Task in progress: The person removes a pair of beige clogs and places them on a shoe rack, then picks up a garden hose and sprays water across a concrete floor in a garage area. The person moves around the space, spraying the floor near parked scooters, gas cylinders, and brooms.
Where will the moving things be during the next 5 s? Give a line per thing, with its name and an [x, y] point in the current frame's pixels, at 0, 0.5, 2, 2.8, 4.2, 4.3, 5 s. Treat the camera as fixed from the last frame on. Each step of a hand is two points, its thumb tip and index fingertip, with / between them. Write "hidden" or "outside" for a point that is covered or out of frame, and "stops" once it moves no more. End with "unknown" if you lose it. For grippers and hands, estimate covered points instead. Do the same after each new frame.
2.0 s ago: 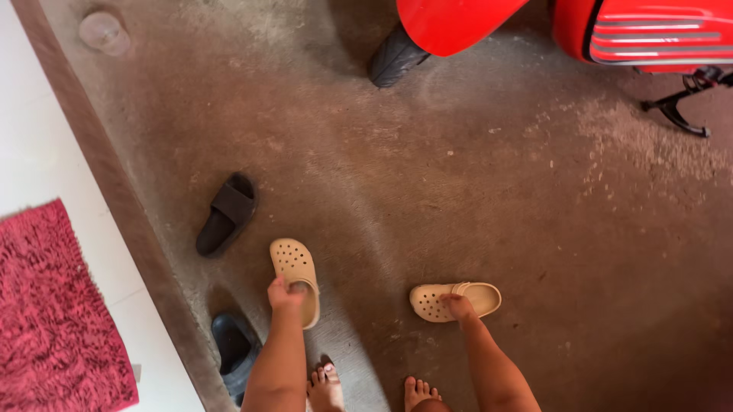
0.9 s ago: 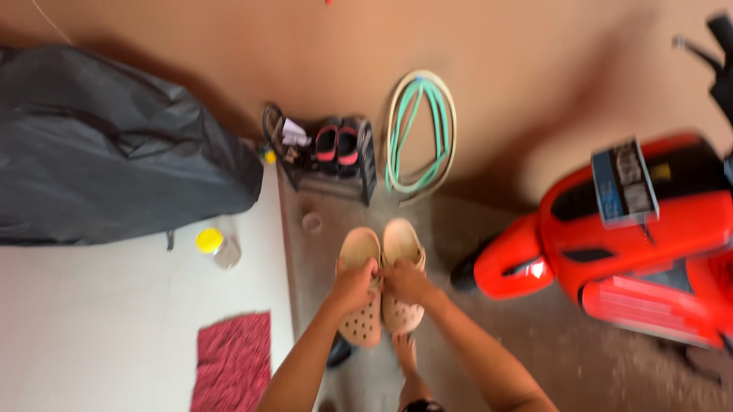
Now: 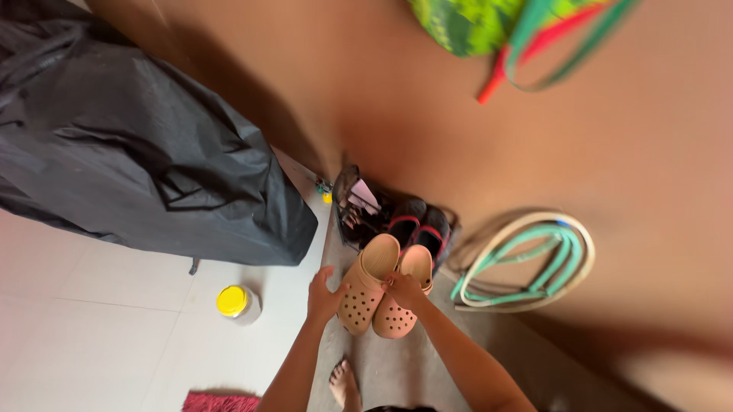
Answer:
beige clog: [369, 284] [355, 194] hidden hidden [354, 199] stops
beige clog: [403, 293] [382, 202] hidden hidden [380, 202] stops
black slide sandal: outside outside outside outside [434, 222] [434, 222] [431, 227]
black slide sandal: outside outside outside outside [407, 217] [409, 208] [406, 209]
left hand: [347, 285]/[333, 266] [344, 252]/[332, 244] outside outside [414, 216]/[420, 197] [409, 223]/[410, 202] [329, 308]/[320, 305]
right hand: [383, 286]/[387, 284] [364, 194]/[367, 195] outside outside [437, 228]/[435, 225] [434, 236]/[433, 229] [352, 317]/[353, 310]

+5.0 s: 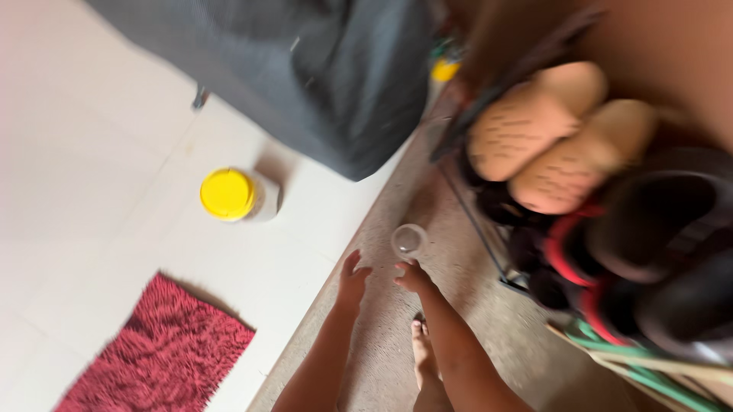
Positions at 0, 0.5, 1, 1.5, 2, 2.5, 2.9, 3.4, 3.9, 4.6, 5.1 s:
clear plastic cup: [409, 240] [373, 224] [290, 227] [290, 227] hidden hidden hidden hidden hidden hidden hidden
green and tan garden hose: [647, 372] [647, 372] [647, 372] [647, 372] outside outside outside outside outside hidden hidden
left hand: [370, 268]/[358, 251] [332, 281]/[323, 269] [308, 313]/[307, 295] outside/[702, 381] outside outside outside outside outside outside unknown
right hand: [394, 280]/[399, 266] [365, 267]/[373, 244] [330, 282]/[328, 256] outside outside outside outside outside outside unknown

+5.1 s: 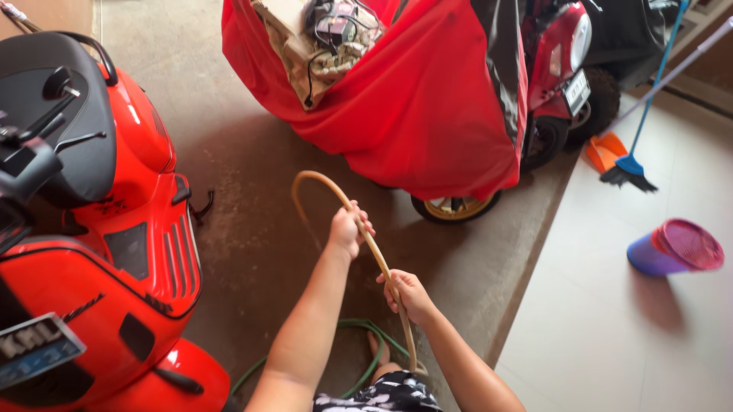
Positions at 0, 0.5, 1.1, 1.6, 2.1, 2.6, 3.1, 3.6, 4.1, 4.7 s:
green and tan garden hose: [376, 254] [367, 167] [288, 107] [250, 69] [216, 6] outside outside outside outside outside
left hand: [355, 204]/[359, 204] [353, 146]/[357, 144] [297, 113]/[300, 112] [234, 88]/[238, 91] [196, 34]/[200, 38] outside outside outside outside outside
right hand: [393, 269]/[378, 277] [378, 184]/[373, 193] [278, 96]/[280, 100] [245, 65]/[243, 68] outside outside outside outside outside outside

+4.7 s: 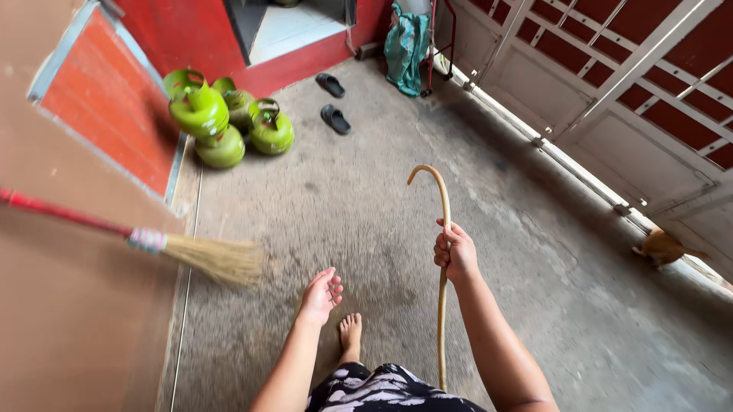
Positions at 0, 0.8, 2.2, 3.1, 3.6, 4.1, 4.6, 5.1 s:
green and tan garden hose: [444, 252] [476, 94] [446, 88] [477, 135] [461, 127] [430, 131] [401, 112] [422, 116]
left hand: [331, 274]/[334, 270] [407, 98]/[409, 101] [452, 96]/[452, 99] [381, 112]/[383, 117] [342, 122]/[344, 128] [315, 115]/[319, 120] [378, 101]/[382, 111] [423, 121]/[425, 132]
right hand: [446, 228]/[439, 223] [474, 78]/[467, 79] [439, 60]/[438, 59] [447, 103]/[443, 98] [438, 96]/[433, 93] [415, 92]/[413, 88] [403, 80]/[402, 75] [429, 77]/[427, 81]

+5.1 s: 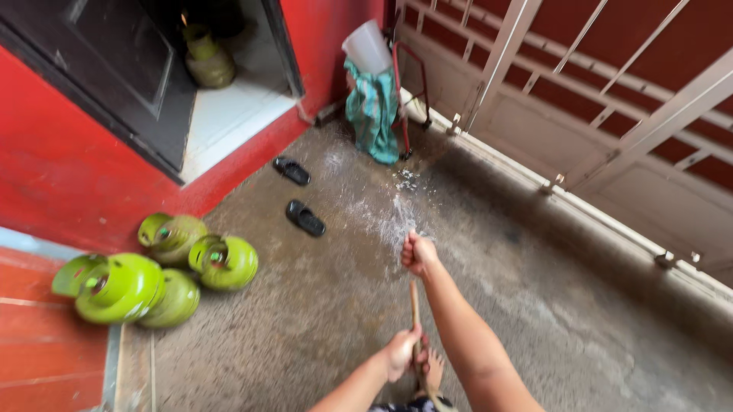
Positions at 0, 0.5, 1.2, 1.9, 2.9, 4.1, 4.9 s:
green and tan garden hose: [415, 309] [471, 296] [520, 295] [470, 307] outside outside [483, 345]
left hand: [418, 323]/[425, 343] [470, 279]/[474, 287] [387, 258]/[386, 259] [305, 340]/[310, 333] outside [308, 408]/[316, 402] [479, 320]/[494, 339]
right hand: [411, 230]/[410, 241] [455, 239]/[449, 230] [483, 229]/[485, 225] [420, 258]/[420, 258] outside [447, 356]/[448, 356] [471, 267]/[461, 269]

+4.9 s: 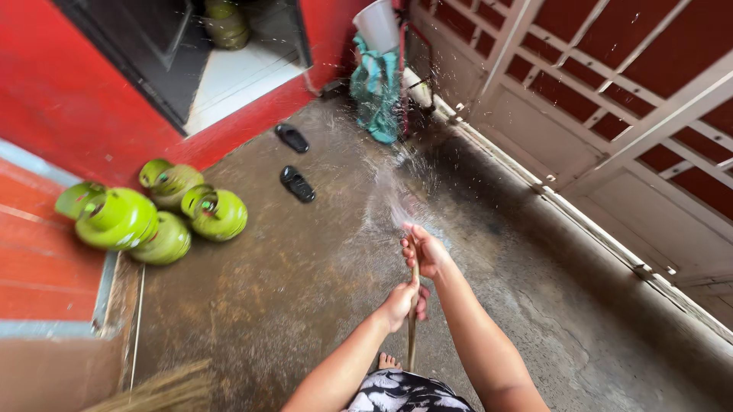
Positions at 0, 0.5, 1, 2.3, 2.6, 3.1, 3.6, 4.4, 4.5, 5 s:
green and tan garden hose: [413, 298] [446, 304] [436, 247] [488, 255] [466, 227] [438, 357] outside outside outside outside
left hand: [415, 276]/[426, 295] [451, 276]/[456, 295] [427, 191]/[430, 206] [381, 175]/[386, 179] [370, 177]/[375, 181] [402, 201]/[406, 206] [491, 359]/[492, 366] [496, 408]/outside [494, 400]/[493, 406] [519, 369]/[519, 376]
right hand: [416, 228]/[407, 229] [462, 237]/[456, 235] [432, 240]/[435, 239] [484, 248]/[484, 249] [460, 224]/[460, 223] [497, 317]/[495, 317] outside outside outside outside

